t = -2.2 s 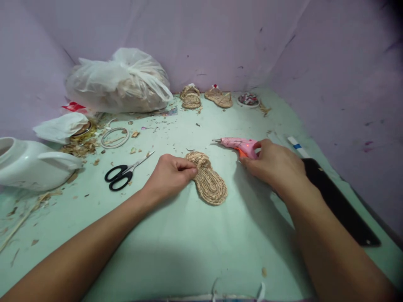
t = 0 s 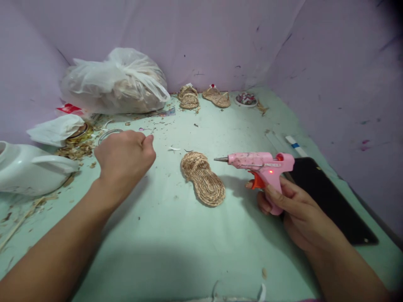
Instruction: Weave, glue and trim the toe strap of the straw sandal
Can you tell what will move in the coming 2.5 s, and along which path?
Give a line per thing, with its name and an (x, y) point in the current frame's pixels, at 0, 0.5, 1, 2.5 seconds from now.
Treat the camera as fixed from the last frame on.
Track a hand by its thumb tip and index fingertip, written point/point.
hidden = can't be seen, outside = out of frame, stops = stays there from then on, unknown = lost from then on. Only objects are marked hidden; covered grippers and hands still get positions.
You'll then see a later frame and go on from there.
pink hot glue gun: (265, 166) (258, 172) (238, 176) (235, 175)
left hand: (149, 140)/(148, 142) (192, 175)/(195, 178) (188, 171)/(191, 176) (189, 171)/(192, 175)
right hand: (264, 184)/(257, 188) (254, 192)/(254, 197) (238, 193)/(233, 189) (236, 191)/(236, 193)

